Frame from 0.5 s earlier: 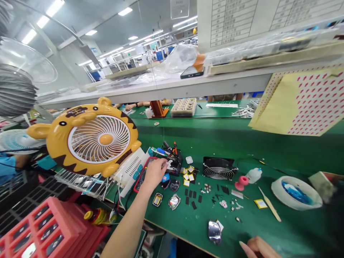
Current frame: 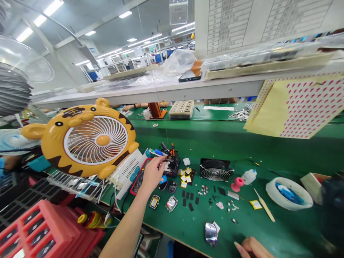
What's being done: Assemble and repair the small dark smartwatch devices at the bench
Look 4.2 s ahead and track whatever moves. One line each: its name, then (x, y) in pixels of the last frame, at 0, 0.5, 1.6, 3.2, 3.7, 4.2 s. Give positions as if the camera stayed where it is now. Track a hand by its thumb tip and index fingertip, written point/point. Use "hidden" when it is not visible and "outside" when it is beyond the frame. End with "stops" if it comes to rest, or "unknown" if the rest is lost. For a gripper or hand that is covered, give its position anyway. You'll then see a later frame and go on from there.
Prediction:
red digital multimeter: (140, 178) (145, 177) (144, 174) (147, 170) stops
left hand: (160, 162)/(164, 157) (144, 195)/(144, 181) (138, 188)/(135, 179) unknown

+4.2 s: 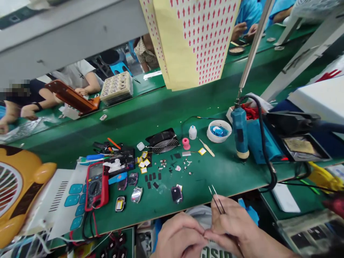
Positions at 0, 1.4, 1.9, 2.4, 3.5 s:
dark metal tweezers: (221, 209) hidden (217, 222) stops

